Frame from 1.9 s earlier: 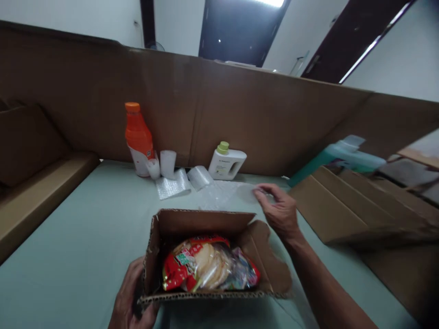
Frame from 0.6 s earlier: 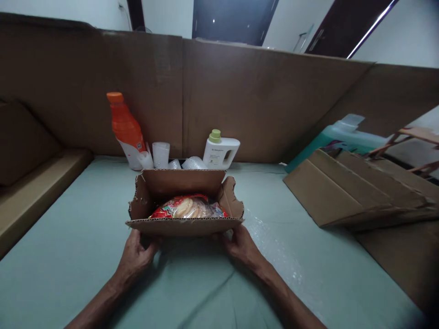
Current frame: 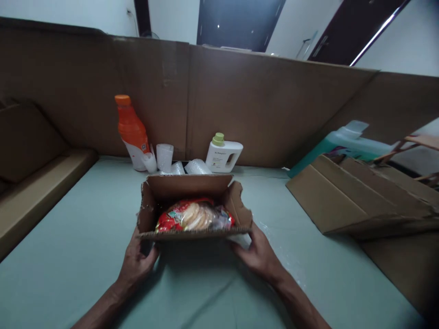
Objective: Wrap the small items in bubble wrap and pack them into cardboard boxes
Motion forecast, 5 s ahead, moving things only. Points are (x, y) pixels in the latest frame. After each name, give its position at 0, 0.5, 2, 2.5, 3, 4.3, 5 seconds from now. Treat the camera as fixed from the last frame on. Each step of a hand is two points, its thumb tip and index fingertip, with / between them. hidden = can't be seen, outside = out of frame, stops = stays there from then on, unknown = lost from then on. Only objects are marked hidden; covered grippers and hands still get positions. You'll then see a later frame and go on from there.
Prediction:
cardboard box with rice cracker bag: (193, 212) (179, 217) (192, 191) stops
long bubble wrap strip: (278, 249) (278, 249) (296, 319) outside outside (183, 322) outside
left hand: (156, 236)/(152, 225) (144, 234)/(140, 227) (194, 273)/(186, 249) outside/(221, 301) outside outside outside
right hand: (228, 241)/(229, 209) (214, 243)/(219, 214) (297, 280)/(284, 271) outside outside (199, 212)/(192, 208) (206, 223)/(200, 210)

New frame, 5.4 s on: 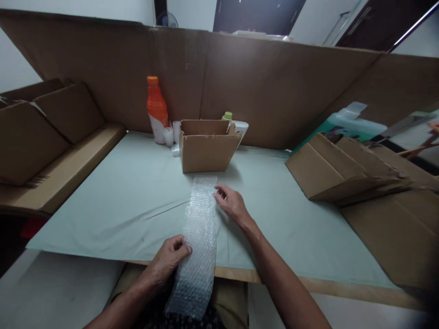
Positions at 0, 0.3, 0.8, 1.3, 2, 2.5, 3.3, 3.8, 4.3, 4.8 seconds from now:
long bubble wrap strip: (197, 242) (198, 243) (195, 244) (198, 242) (200, 223) (200, 222) (200, 217) (199, 214) (197, 212) (187, 226)
left hand: (195, 247)/(186, 253) (194, 248)/(186, 252) (186, 251)/(179, 226) (178, 246)/(177, 233) (182, 245)/(181, 220) (184, 244)/(185, 226) (190, 245)/(194, 228) (192, 234)/(195, 216) (189, 215)/(191, 205) (184, 222)/(177, 210)
right hand: (213, 195)/(211, 187) (206, 212)/(202, 213) (219, 241)/(211, 224) (196, 272)/(192, 260) (210, 248)/(215, 229) (203, 260)/(195, 248) (204, 245)/(198, 237) (204, 239)/(200, 226) (202, 230)/(202, 213) (192, 236)/(192, 224)

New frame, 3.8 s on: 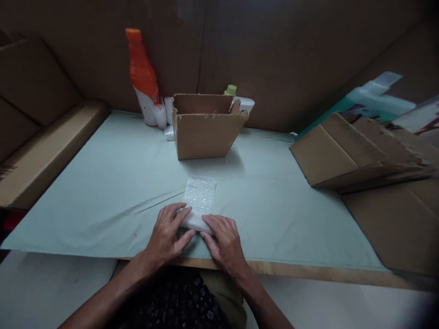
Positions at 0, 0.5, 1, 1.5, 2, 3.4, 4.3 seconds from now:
cardboard box with rice cracker bag: (206, 128) (206, 128) (206, 128) (206, 128) (206, 128) (211, 186) (216, 179)
long bubble wrap strip: (198, 207) (195, 203) (185, 220) (192, 228) (190, 223) hidden (188, 153)
left hand: (190, 228)/(193, 209) (187, 207)/(189, 196) (181, 218)/(174, 201) (183, 214)/(184, 211) (185, 219)/(176, 203) (164, 183)/(181, 178) (176, 183)/(167, 159)
right hand: (203, 232)/(199, 218) (201, 222)/(201, 204) (190, 231)/(190, 217) (212, 238)/(219, 210) (205, 229)/(214, 208) unknown

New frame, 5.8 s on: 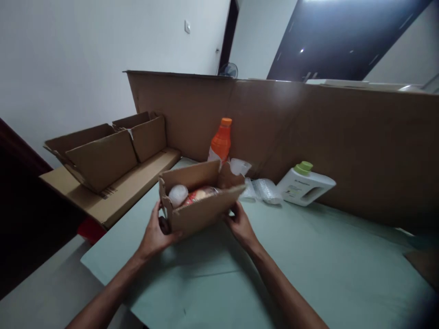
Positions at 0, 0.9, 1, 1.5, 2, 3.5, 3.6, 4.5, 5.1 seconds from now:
cardboard box with rice cracker bag: (199, 199) (160, 143) (163, 144) hidden hidden (155, 144) stops
cardboard box with red snack bag: outside outside outside outside outside (277, 264) (276, 263) (266, 255) (270, 232)
bubble wrap sheet: hidden hidden hidden hidden hidden (251, 191) (251, 191) (242, 242) (228, 319)
left hand: (182, 230)/(162, 198) (161, 169)/(152, 159) (159, 170)/(153, 161) (219, 251)/(224, 242) (242, 292)/(256, 282) (213, 253)/(218, 247) (216, 228)/(218, 229) unknown
right hand: (221, 213)/(225, 197) (163, 162)/(167, 154) (166, 171)/(168, 163) (252, 269)/(249, 254) outside unknown

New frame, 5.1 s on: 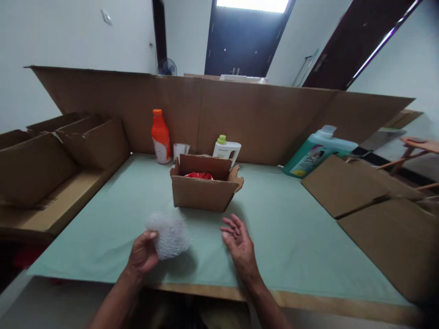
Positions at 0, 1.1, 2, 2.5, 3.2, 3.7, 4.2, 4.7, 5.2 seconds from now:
bubble wrap sheet: (168, 234) (194, 263) (203, 242) (205, 240) (205, 240) (205, 255) (202, 293) (200, 242) (200, 243)
left hand: (159, 233)/(165, 222) (149, 260)/(159, 242) (182, 243)/(182, 221) (170, 243)/(172, 225) (183, 199)/(181, 185) (153, 226)/(154, 225) (204, 225)/(211, 214) (186, 258)/(188, 232) (188, 275)/(194, 254)
right hand: (222, 233)/(226, 216) (233, 257)/(234, 257) (223, 240)/(223, 223) (239, 246)/(241, 233) (229, 203)/(228, 195) (247, 261)/(244, 255) unknown

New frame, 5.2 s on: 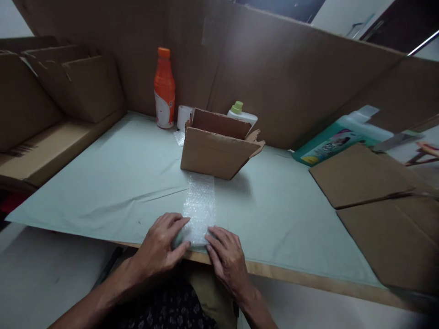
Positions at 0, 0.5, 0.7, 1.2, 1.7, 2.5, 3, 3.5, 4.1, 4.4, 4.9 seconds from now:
cardboard box with red snack bag: (218, 146) (218, 146) (218, 146) (218, 146) (218, 146) (221, 147) (221, 156) (219, 160) (222, 167) (179, 156) (54, 117)
bubble wrap sheet: (199, 212) (203, 217) (202, 215) (201, 211) (197, 228) (212, 235) (269, 163) (235, 161) (236, 160) (196, 147) (83, 95)
left hand: (185, 239)/(192, 221) (186, 227)/(191, 215) (188, 237)/(196, 224) (190, 218)/(190, 204) (195, 224)/(197, 220) (198, 147)/(208, 148) (191, 172)/(204, 173) (190, 176)/(208, 169) (186, 184)/(178, 164) (144, 192)/(132, 175) (32, 150)/(2, 141)
right hand: (211, 244)/(202, 238) (213, 242)/(210, 229) (208, 241)/(201, 233) (208, 230)/(205, 220) (207, 233)/(211, 219) (225, 235)/(221, 233) (276, 166)/(275, 165) (232, 150)/(235, 149) (227, 182)/(234, 179) (194, 176)/(201, 167) (101, 131)/(106, 114)

